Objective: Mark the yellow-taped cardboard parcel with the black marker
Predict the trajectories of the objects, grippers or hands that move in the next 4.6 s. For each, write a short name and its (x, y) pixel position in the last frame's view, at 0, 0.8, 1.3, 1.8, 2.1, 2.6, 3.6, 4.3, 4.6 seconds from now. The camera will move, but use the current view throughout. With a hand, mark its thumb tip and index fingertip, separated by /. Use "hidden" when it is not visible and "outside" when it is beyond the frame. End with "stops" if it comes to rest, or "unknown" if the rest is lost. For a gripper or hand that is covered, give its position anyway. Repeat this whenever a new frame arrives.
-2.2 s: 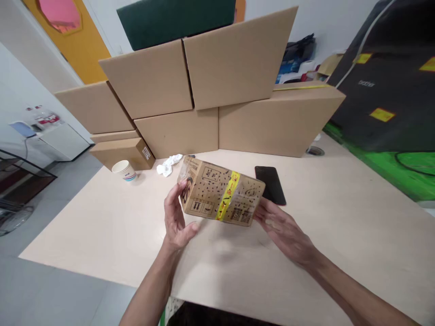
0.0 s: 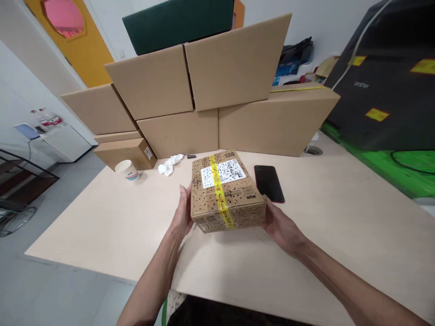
yellow-taped cardboard parcel: (226, 191) (246, 183) (249, 176) (210, 186) (217, 188) (216, 189) (227, 182) (224, 178) (230, 154)
left hand: (184, 182)/(202, 177) (202, 191)/(196, 179) (232, 200)/(219, 170) (187, 185)/(190, 175) (190, 182)/(195, 177) (195, 186)/(200, 179) (204, 204)/(195, 170) (213, 213)/(187, 174) (229, 214)/(211, 174)
right hand: (265, 198)/(248, 191) (255, 205)/(253, 195) (249, 208)/(249, 194) (252, 212)/(248, 187) (254, 212)/(243, 191) (254, 213)/(242, 193) (264, 204)/(251, 183) (252, 229)/(253, 183) (259, 196)/(268, 164)

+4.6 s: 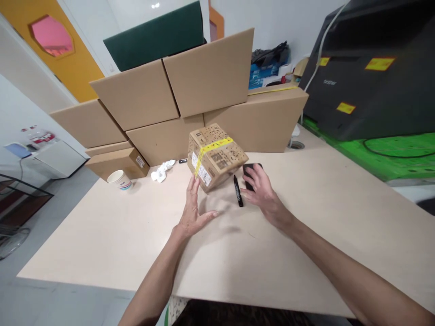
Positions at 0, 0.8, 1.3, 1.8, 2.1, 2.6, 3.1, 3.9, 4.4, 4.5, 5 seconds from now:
yellow-taped cardboard parcel: (215, 157) (199, 142) (206, 149) (211, 146) (212, 155) (215, 171) (215, 178) stops
black marker: (238, 191) (238, 191) (238, 191) (240, 190) (243, 191) (280, 166) (268, 186) (263, 195) (250, 195) (256, 193) (260, 200)
left hand: (219, 214)/(200, 177) (224, 145)/(196, 132) (208, 161)/(185, 136) (218, 167)/(195, 148) (211, 178)/(194, 156) (208, 196)/(195, 176) (207, 202)/(195, 183) stops
right hand: (244, 194)/(252, 162) (238, 193)/(235, 177) (242, 196)/(232, 186) (244, 197)/(234, 202) (240, 192)/(237, 191) (280, 164)/(275, 160) (240, 180)/(239, 179) (229, 183)/(232, 191) (222, 184)/(227, 192) (223, 183)/(227, 190) (228, 187)/(231, 195)

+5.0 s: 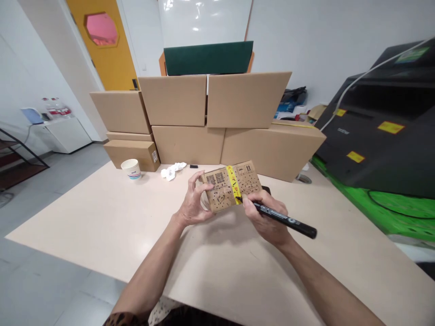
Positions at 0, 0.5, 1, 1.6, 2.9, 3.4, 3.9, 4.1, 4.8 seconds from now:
black marker: (278, 216) (279, 220) (285, 228) (274, 226) (285, 228) (278, 214) (288, 210) (290, 231) (255, 242)
black smartphone with red edge: (266, 190) (266, 190) (266, 190) (266, 190) (266, 190) (266, 190) (266, 190) (266, 190) (264, 200)
left hand: (216, 209)/(213, 187) (217, 209)/(214, 187) (216, 207)/(214, 187) (217, 208)/(214, 187) (217, 208)/(213, 187) (217, 208)/(214, 189) (215, 207)/(215, 190) (215, 207)/(213, 187) (216, 206)/(207, 178)
right hand: (246, 198)/(248, 206) (245, 201)/(249, 210) (248, 206)/(251, 214) (240, 206)/(243, 214) (251, 205)/(253, 214) (246, 197)/(249, 204) (255, 193)/(257, 199) (258, 209)/(257, 209) (258, 206)/(266, 194)

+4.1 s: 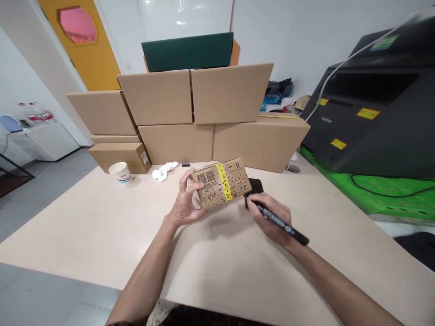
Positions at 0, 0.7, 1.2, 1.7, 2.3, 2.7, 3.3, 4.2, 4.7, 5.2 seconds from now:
yellow-taped cardboard parcel: (221, 184) (220, 184) (219, 186) (217, 184) (218, 183) (209, 185) (213, 187) (214, 186) (216, 186) (209, 186)
black marker: (279, 222) (246, 237) stops
black smartphone with red edge: (255, 189) (255, 193) (252, 193) (247, 197) (261, 195) (233, 204) (218, 198) (217, 196) (218, 196) (227, 193)
left hand: (208, 205)/(203, 185) (208, 203)/(196, 176) (209, 204)/(196, 176) (208, 203)/(192, 173) (209, 204)/(191, 173) (209, 205)/(192, 173) (207, 203)/(197, 176) stops
right hand: (248, 203)/(247, 203) (250, 199)/(258, 187) (241, 196)/(259, 182) (243, 189)/(253, 190) (269, 200)/(275, 185) (246, 207)/(246, 187) (230, 200)/(233, 181) (229, 199)/(231, 178) (228, 200)/(230, 181) (238, 198)/(245, 179)

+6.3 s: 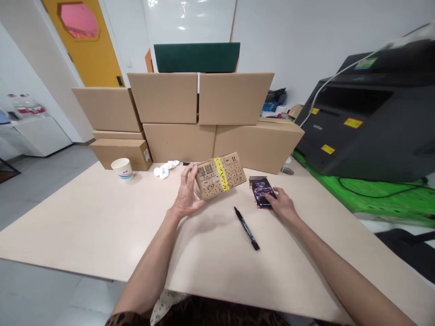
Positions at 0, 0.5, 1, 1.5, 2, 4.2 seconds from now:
yellow-taped cardboard parcel: (220, 176) (218, 175) (216, 173) (205, 189) (221, 193) (216, 181)
black marker: (247, 228) (247, 228) (245, 208) (247, 181) stops
left hand: (207, 197)/(196, 166) (207, 196)/(195, 166) (207, 194)/(192, 165) (183, 173)/(169, 164) (193, 173)/(199, 177) (197, 175)/(204, 175)

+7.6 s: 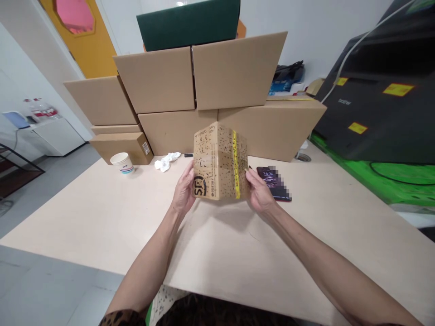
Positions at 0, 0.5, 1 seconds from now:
yellow-taped cardboard parcel: (220, 163) (230, 168) (222, 170)
left hand: (197, 169)/(196, 158) (213, 179)/(210, 162) (206, 173)/(191, 160)
right hand: (243, 171)/(243, 168) (239, 176)/(236, 170) (255, 167)/(236, 167)

